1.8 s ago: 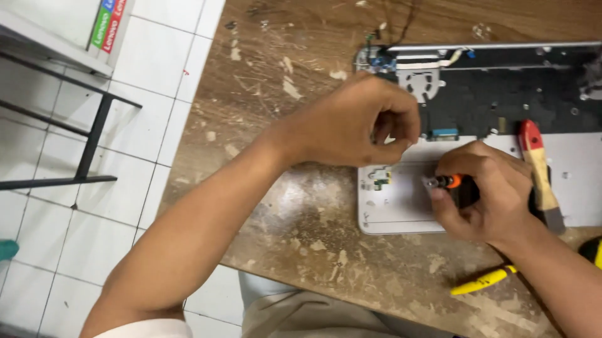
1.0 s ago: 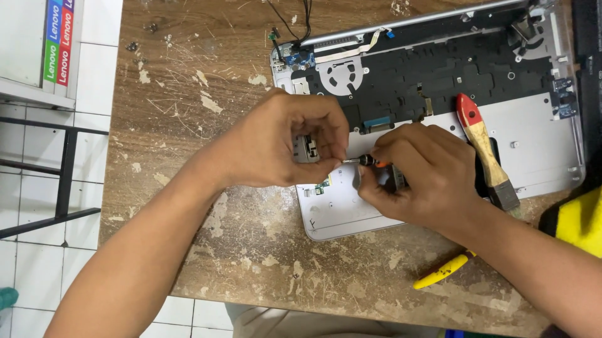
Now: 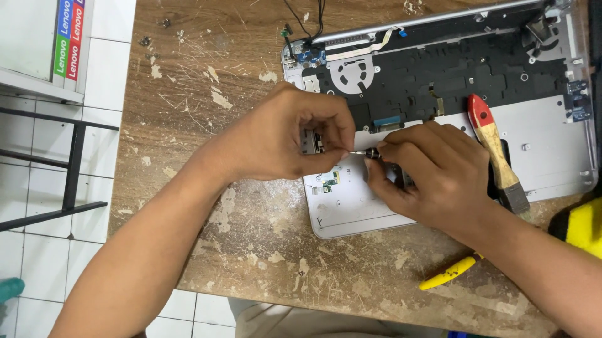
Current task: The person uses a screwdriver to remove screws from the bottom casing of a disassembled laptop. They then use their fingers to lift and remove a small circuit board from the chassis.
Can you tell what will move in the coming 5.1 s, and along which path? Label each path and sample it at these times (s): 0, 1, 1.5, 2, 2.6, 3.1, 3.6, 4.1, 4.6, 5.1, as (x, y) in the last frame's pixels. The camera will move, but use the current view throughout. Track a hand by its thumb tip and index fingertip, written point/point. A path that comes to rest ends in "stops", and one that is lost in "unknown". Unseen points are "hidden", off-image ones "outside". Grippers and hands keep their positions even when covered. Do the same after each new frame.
orange and black screwdriver: (378, 154) (378, 152) (396, 152) (396, 155) (407, 163) (393, 168) (430, 138) (409, 142) (380, 156) (375, 158)
tiny screw: (350, 153) (350, 152) hidden hidden (365, 150) (348, 143) (341, 155) (332, 170) (321, 175) hidden
left hand: (345, 161)/(347, 155) (343, 157)/(349, 151) (343, 157)/(347, 154) (341, 156)/(345, 157) (353, 170)/(374, 131) (367, 164)/(376, 153) (360, 171)/(347, 168) (324, 149)/(340, 143) (327, 165)/(370, 126) (328, 169)/(370, 130)
right hand: (369, 153)/(384, 157) (367, 151)/(385, 157) (366, 152)/(384, 160) (370, 144)/(395, 171) (381, 176)/(409, 161) (378, 171)/(396, 149) (428, 141)/(490, 99) (401, 159)/(460, 117) (378, 170)/(416, 155) (375, 170)/(411, 158)

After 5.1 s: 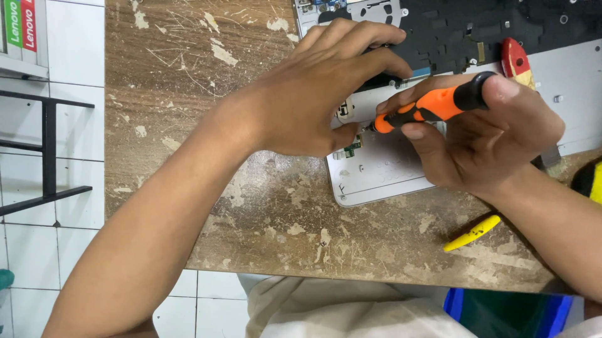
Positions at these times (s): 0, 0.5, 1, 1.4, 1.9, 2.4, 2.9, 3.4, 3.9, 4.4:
orange and black screwdriver: (429, 107) (421, 114) (414, 107) (409, 117) (410, 116) (398, 116) (405, 121) (416, 91) (405, 101) (394, 118)
right hand: (418, 124)/(496, 96) (442, 115)/(392, 118) (393, 129)/(459, 82) (389, 133)/(444, 98) (386, 138)/(451, 87) (375, 139)/(427, 95) (365, 148)/(433, 110) (378, 123)/(462, 60) (376, 132)/(439, 66) (372, 147)/(424, 106)

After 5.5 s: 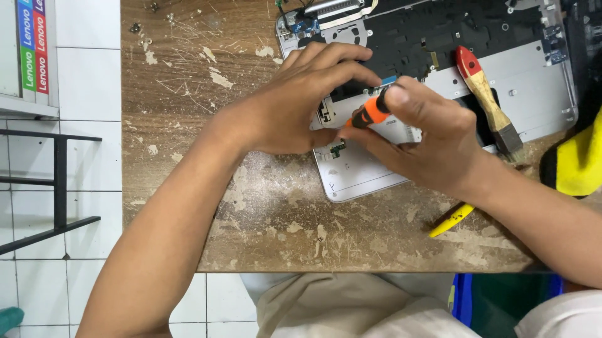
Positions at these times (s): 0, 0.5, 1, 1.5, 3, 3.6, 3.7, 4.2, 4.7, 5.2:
orange and black screwdriver: (371, 112) (368, 114) (379, 106) (390, 97) (413, 62) (401, 65) (401, 67) (404, 70) (393, 92) (391, 100)
right hand: (352, 135)/(390, 95) (351, 141)/(383, 106) (376, 130)/(417, 87) (361, 127)/(427, 75) (369, 92)/(458, 22) (365, 99)/(436, 32) (364, 100)/(436, 32) (365, 108)/(443, 38) (357, 119)/(429, 72) (360, 124)/(420, 94)

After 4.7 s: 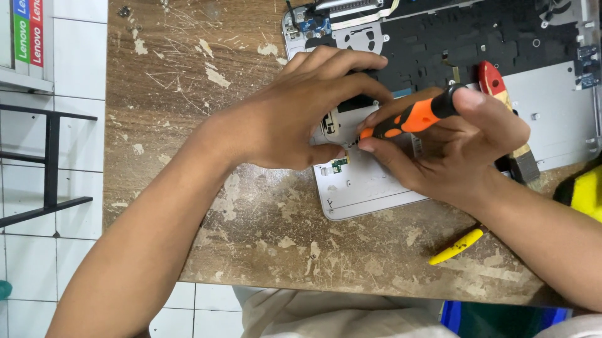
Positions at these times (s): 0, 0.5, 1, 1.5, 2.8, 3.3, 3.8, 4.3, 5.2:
orange and black screwdriver: (410, 119) (407, 128) (404, 135) (397, 138) (391, 135) (388, 120) (386, 122) stops
left hand: (338, 154)/(387, 102) (343, 154)/(384, 102) (346, 162)/(387, 108) (346, 160)/(387, 110) (342, 160)/(387, 111) (346, 136)/(412, 56) (420, 147)/(419, 95) (416, 144)/(426, 105) (404, 149)/(423, 108)
right hand: (364, 139)/(458, 110) (368, 144)/(444, 133) (366, 140)/(428, 127) (371, 145)/(426, 137) (378, 149)/(426, 144) (378, 145)/(425, 115) (384, 149)/(407, 116) (375, 152)/(398, 125) (378, 148)/(410, 124)

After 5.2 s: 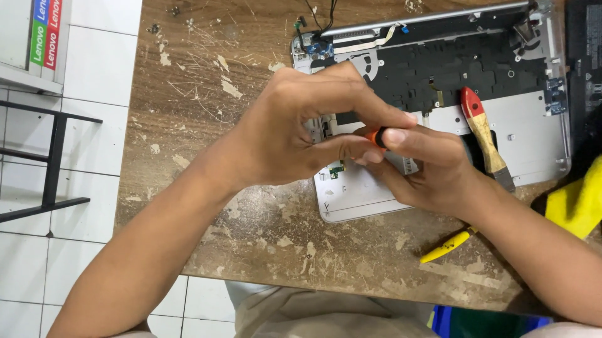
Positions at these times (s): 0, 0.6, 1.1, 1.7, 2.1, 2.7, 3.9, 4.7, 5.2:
orange and black screwdriver: (375, 137) (422, 120) (419, 107) (407, 113) (412, 113) (407, 122) (418, 124) (409, 127) (415, 121)
left hand: (389, 157)/(404, 123) (363, 145)/(408, 86) (341, 170)/(392, 105) (332, 168)/(389, 108) (329, 172)/(387, 110) (336, 175)/(385, 113) unknown
right hand: (370, 158)/(394, 136) (382, 141)/(473, 107) (381, 137)/(471, 75) (374, 146)/(445, 89) (375, 144)/(451, 91) (374, 147)/(445, 100) (383, 134)/(384, 140) (380, 138)/(387, 148) (378, 138)/(384, 152)

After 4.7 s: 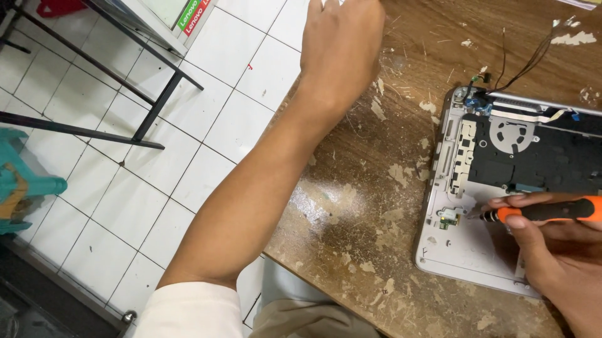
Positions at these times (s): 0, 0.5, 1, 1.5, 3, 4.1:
orange and black screwdriver: (551, 210) (562, 207) outside (591, 270) (587, 268) (586, 251)
left hand: (354, 37)/(362, 29) (386, 46)/(380, 46) (513, 180)/(502, 188) (503, 197)/(495, 205) (496, 188)/(489, 199) (490, 172)/(487, 193)
right hand: (509, 208)/(511, 221) (508, 207)/(508, 223) (546, 215)/outside (556, 257)/(560, 230) (560, 261)/(564, 239) (556, 240)/(568, 231)

